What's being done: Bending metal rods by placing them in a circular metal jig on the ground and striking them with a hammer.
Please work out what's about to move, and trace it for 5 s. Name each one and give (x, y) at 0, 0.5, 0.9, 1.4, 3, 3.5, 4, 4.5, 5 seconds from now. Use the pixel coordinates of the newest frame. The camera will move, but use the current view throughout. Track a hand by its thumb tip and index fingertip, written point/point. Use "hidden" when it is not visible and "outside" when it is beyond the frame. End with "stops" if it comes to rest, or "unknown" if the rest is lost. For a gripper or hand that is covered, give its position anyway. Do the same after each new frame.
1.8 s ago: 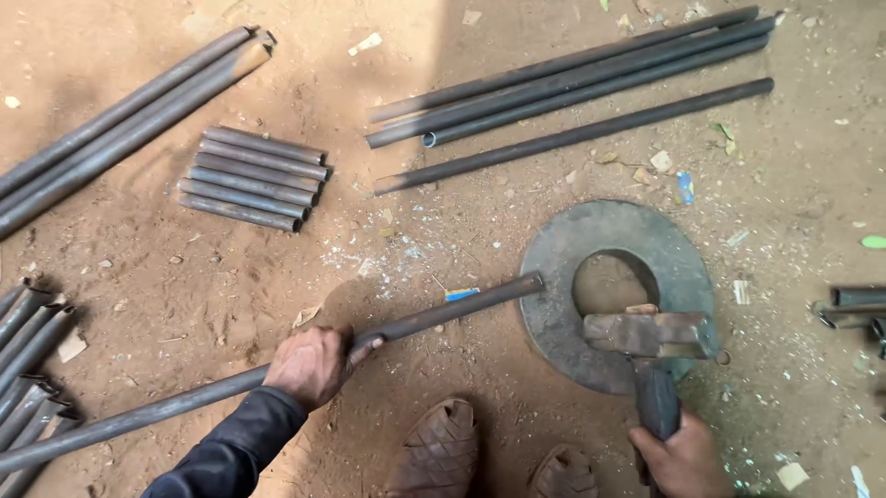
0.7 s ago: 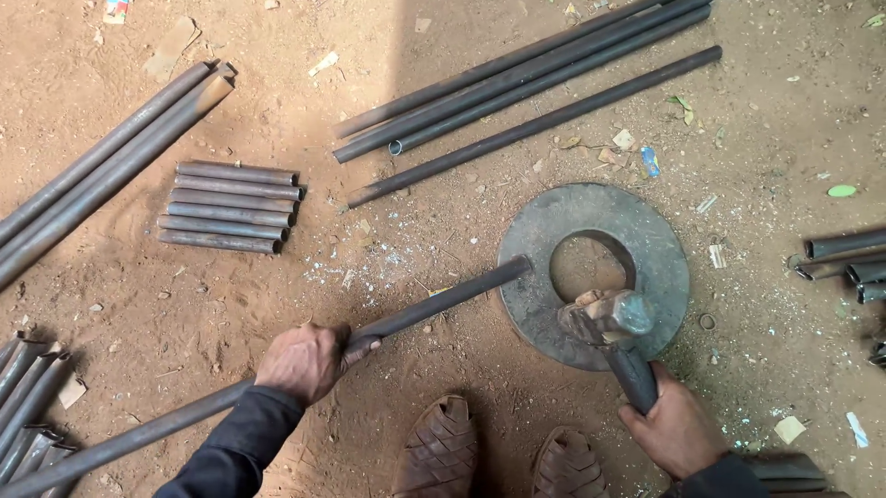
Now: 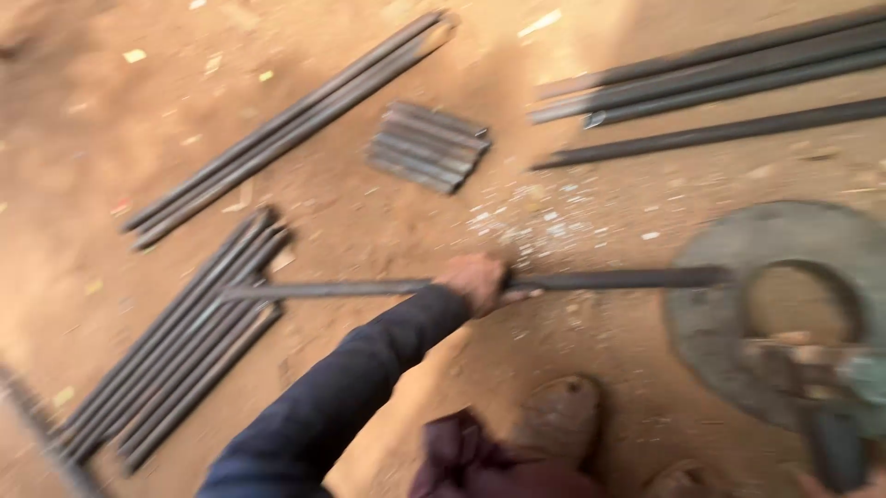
short-handled sledgehammer: (817, 387) outside outside outside (849, 397) (849, 397) (849, 397) (865, 448) outside
long dark metal pipe: (478, 285) (491, 281) (455, 282) (476, 275) hidden hidden outside stops
left hand: (537, 297)/(495, 288) (539, 291)/(506, 279) (519, 289)/(526, 281) (555, 297)/(525, 288) unknown

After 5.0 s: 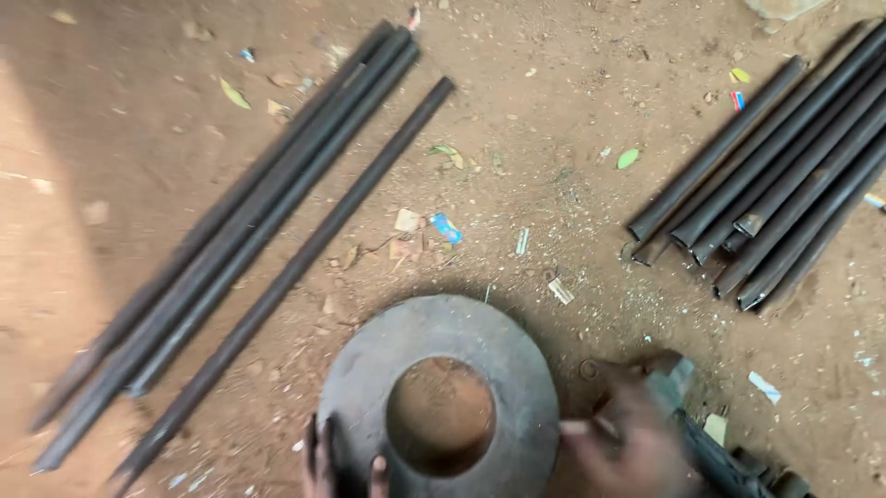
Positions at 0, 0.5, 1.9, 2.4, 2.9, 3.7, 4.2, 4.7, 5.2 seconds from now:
short-handled sledgehammer: (671, 408) (671, 408) (671, 408) (671, 408) (671, 408) (671, 408) (671, 408) (646, 393) (652, 425)
long dark metal pipe: (288, 277) (288, 277) (288, 277) (281, 231) (308, 232) hidden hidden hidden outside
thick circular metal ring jig: (440, 412) (498, 402) (517, 295) stops
left hand: (378, 449)/(324, 423) (431, 471)/(402, 464) outside (204, 357)/(185, 334) (240, 331)/(230, 308) unknown
right hand: (573, 422)/(610, 369) (521, 359)/(530, 283) unknown

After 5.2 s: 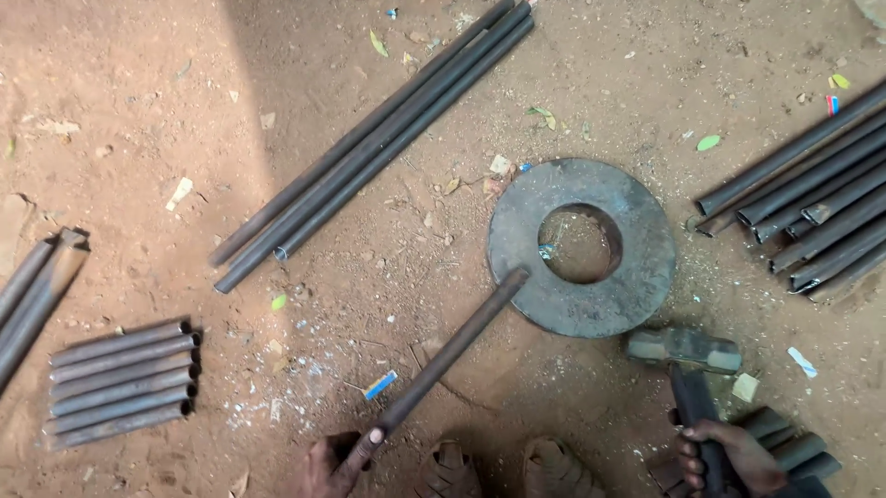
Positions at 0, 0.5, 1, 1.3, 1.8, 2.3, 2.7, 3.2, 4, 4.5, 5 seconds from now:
short-handled sledgehammer: (685, 367) (638, 388) (642, 392) (666, 397) (666, 411) (668, 412) (665, 417) (661, 418) (663, 415) (650, 400) (855, 338)
long dark metal pipe: (381, 432) (384, 428) (376, 445) (373, 453) (361, 456) (357, 438) (339, 434) (317, 442) (377, 450) (371, 433) (332, 444)
left hand: (369, 433)/(363, 458) (382, 444)/(363, 457) (387, 444)/(365, 447) (366, 429)/(364, 448) (331, 416)/(336, 439) (303, 398)/(307, 420) (351, 424)/(334, 422) (333, 401)/(330, 415) (405, 452)/(366, 443) (392, 428)/(371, 446) (375, 424)/(344, 439)
right hand: (689, 434)/(684, 446) (659, 473)/(669, 443) (672, 478)/(691, 446) (695, 485)/(710, 452) (695, 492)/(707, 461) outside/(709, 472) outside/(704, 474) outside/(699, 468) outside/(698, 465) (664, 497)/(672, 468) (757, 301)/(773, 311)

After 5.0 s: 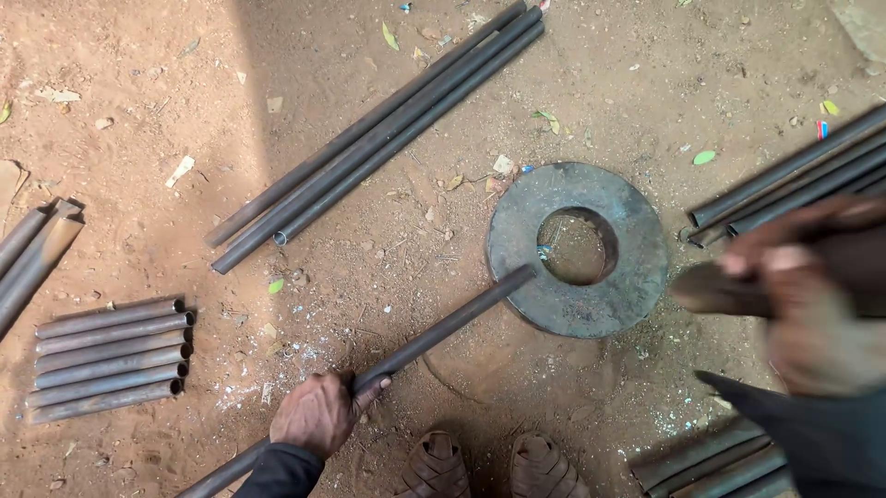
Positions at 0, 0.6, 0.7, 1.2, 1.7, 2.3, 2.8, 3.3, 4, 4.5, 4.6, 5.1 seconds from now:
short-handled sledgehammer: (817, 270) (780, 289) (771, 260) (608, 201) (562, 261) (633, 228) (612, 192) (654, 162) (589, 247) (567, 277) (576, 299) (679, 263)
long dark metal pipe: (339, 397) (311, 403) (308, 406) (282, 412) (289, 406) (328, 402) (339, 403) (341, 413) (348, 421) (331, 429) (317, 440) (209, 289)
left hand: (379, 385)/(347, 400) (362, 381)/(333, 397) (366, 381)/(335, 399) (370, 376)/(334, 388) (365, 376)/(329, 389) (360, 386)/(343, 405) (372, 392)/(339, 407) (366, 401)/(341, 393) (371, 418)/(346, 423) (346, 425)/(329, 431) (343, 425)/(321, 436) (19, 164)/(78, 257)
right hand: (739, 265)/(753, 275) (756, 258)/(750, 275) (754, 261)/(751, 272) (617, 302)/(624, 288) (583, 333)/(593, 329) (611, 304)/(619, 304) (601, 306)/(606, 294) (644, 289)/(648, 264) (603, 339)/(607, 329) (581, 360)/(588, 353) (586, 373)/(587, 373) (579, 279)/(600, 222)

